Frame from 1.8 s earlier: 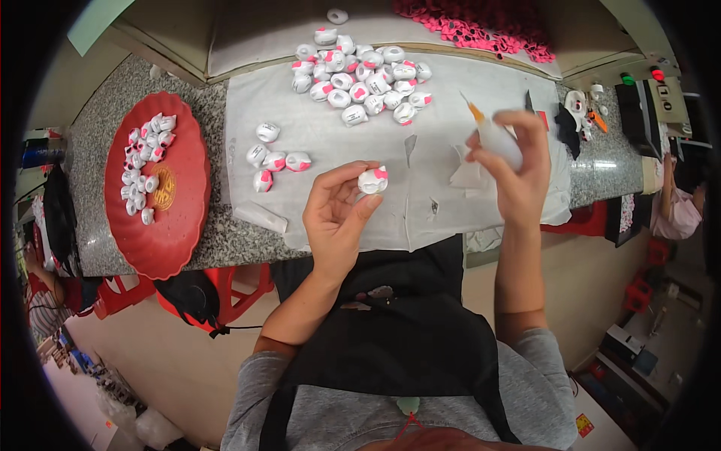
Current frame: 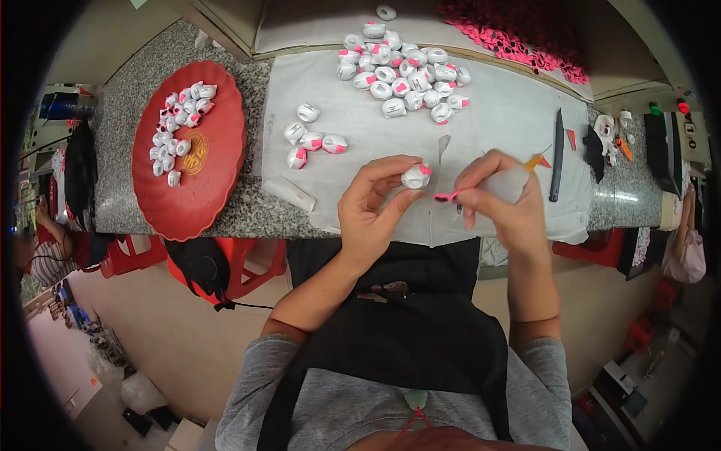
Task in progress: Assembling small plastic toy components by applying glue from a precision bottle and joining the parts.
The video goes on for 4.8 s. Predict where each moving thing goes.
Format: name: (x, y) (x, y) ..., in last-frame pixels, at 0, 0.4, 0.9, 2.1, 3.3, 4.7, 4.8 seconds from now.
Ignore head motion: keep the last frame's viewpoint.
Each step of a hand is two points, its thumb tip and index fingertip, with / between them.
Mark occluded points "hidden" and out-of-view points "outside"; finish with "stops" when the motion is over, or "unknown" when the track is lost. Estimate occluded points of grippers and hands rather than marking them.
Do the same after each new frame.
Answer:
translucent glue bottle with orange nozzle: (507, 184) (483, 193) (474, 202) (474, 211) (472, 212) (517, 121) (517, 119)
white toy cat head with pink bow: (416, 176) (425, 187) (419, 193) (432, 210) (432, 195) (401, 172) (408, 173)
tiny pink toy sunglasses: (446, 197) (427, 196) (419, 201) (431, 219) (434, 195) (390, 176) (399, 177)
left hand: (415, 194)/(407, 164) (419, 201)/(418, 178) (415, 209)/(424, 175) (420, 221)/(427, 199) (398, 193)/(398, 175) (391, 185)/(394, 165) (398, 187)/(404, 161)
right hand: (465, 197)/(471, 187) (446, 196)/(452, 190) (436, 203)/(442, 196) (432, 224)/(436, 196) (432, 213)/(440, 188) (510, 127)/(518, 104) (544, 129)/(558, 110)

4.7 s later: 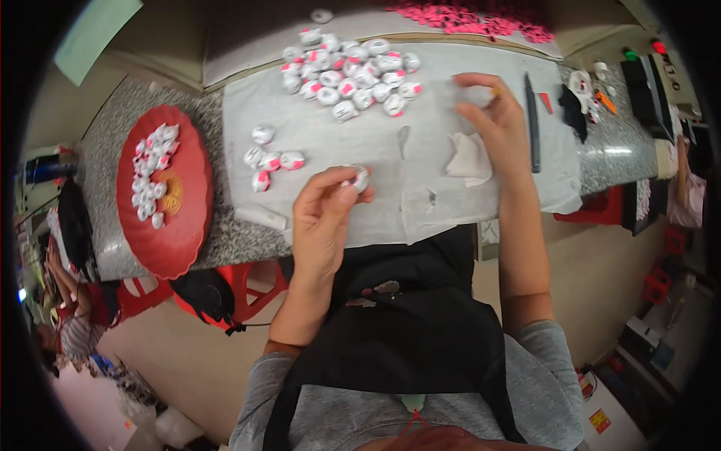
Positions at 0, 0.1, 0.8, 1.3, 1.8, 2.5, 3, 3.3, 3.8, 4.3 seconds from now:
black craft knife: (533, 124) (532, 127) (521, 153) (420, 197) (422, 222) hidden hidden hidden hidden hidden
left hand: (350, 193)/(349, 172) (357, 193)/(358, 166) (365, 195)/(363, 165) (361, 192)/(362, 161) (364, 194)/(364, 162) stops
right hand: (469, 104)/(473, 77) (506, 98)/(518, 74) (521, 154)/(522, 121) (418, 198)/(403, 177) (414, 209)/(388, 187) (418, 209)/(389, 193) stops

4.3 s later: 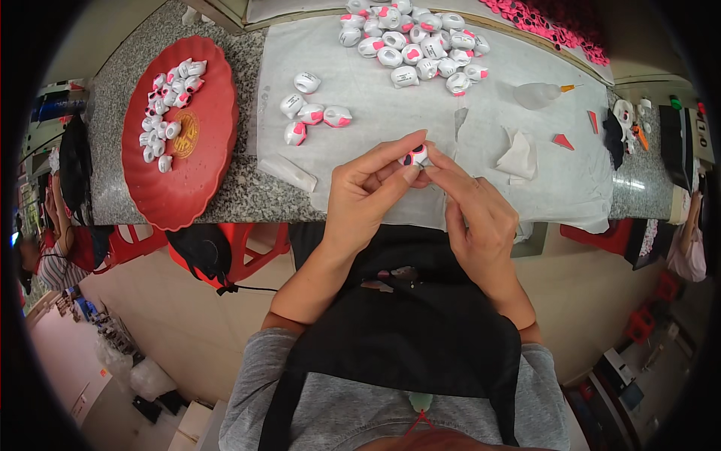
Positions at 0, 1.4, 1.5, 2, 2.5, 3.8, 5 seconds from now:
translucent glue bottle with orange nozzle: (536, 95) (536, 95) (536, 95) (536, 95) (537, 95) (550, 278) (540, 276)
white toy cat head with pink bow: (415, 154) (410, 156) (399, 158) (314, 86) (326, 90) stops
white toy cat head with pink bow: (404, 77) (404, 77) (404, 77) (404, 77) hidden (443, 171) (448, 175)
tiny pink toy sunglasses: (410, 154) (404, 153) hidden hidden hidden (333, 91) (333, 91)
black craft knife: hidden (506, 192) (562, 178) (588, 143) (596, 165) stops
left hand: (412, 172)/(417, 135) (410, 168)/(415, 136) (399, 162)/(404, 134) (317, 101)/(326, 80) (393, 90)/(405, 77) (444, 196)/(428, 136) (447, 199)/(436, 145)
right hand: (462, 196)/(443, 174) (505, 187)/(498, 159) (555, 175)/(560, 146) (581, 140)/(586, 114) (528, 110)/(546, 90) (515, 322)/(569, 269) (514, 272)/(565, 273)

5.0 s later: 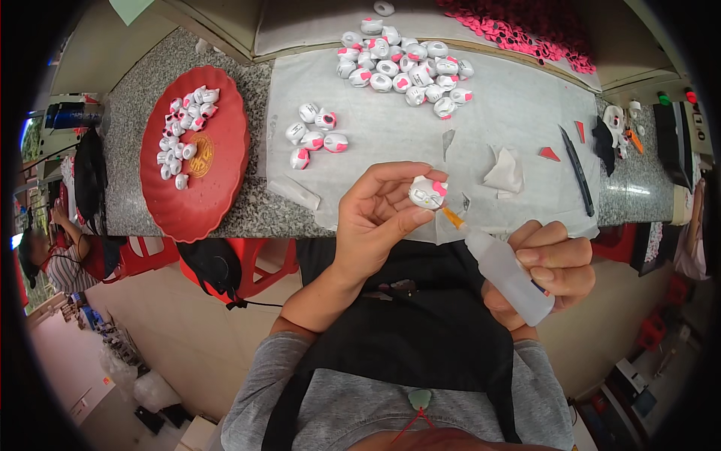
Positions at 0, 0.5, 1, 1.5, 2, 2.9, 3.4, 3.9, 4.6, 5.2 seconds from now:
translucent glue bottle with orange nozzle: (507, 274) (501, 273) (508, 269) (522, 70) (487, 18) (508, 201) (492, 201) (485, 203) (487, 218) (485, 212)
white toy cat head with pink bow: (428, 192) (431, 195) (428, 188) (365, 153) (370, 160) (428, 182) (428, 185) (435, 200) (436, 214) (436, 201)
tiny pink toy sunglasses: hidden hidden hidden hidden (458, 17) (438, 205) (428, 195) (432, 210) stops
left hand: (431, 213)/(420, 166) (433, 220)/(426, 174) (429, 211)/(425, 171) (374, 174)/(353, 132) (380, 181)/(361, 139) (423, 197)/(424, 169) (429, 208)/(427, 173) (425, 219)/(431, 189) (430, 229)/(429, 204) (426, 213)/(430, 186)
right hand: (490, 275)/(540, 274) (479, 292)/(537, 273) (468, 291)/(534, 267) (503, 78)/(510, 59) (467, 28)/(470, 26) (457, 208)/(467, 199) (446, 204)/(458, 187) (441, 218)/(437, 178) (441, 225)/(444, 196) (442, 212)/(442, 182)

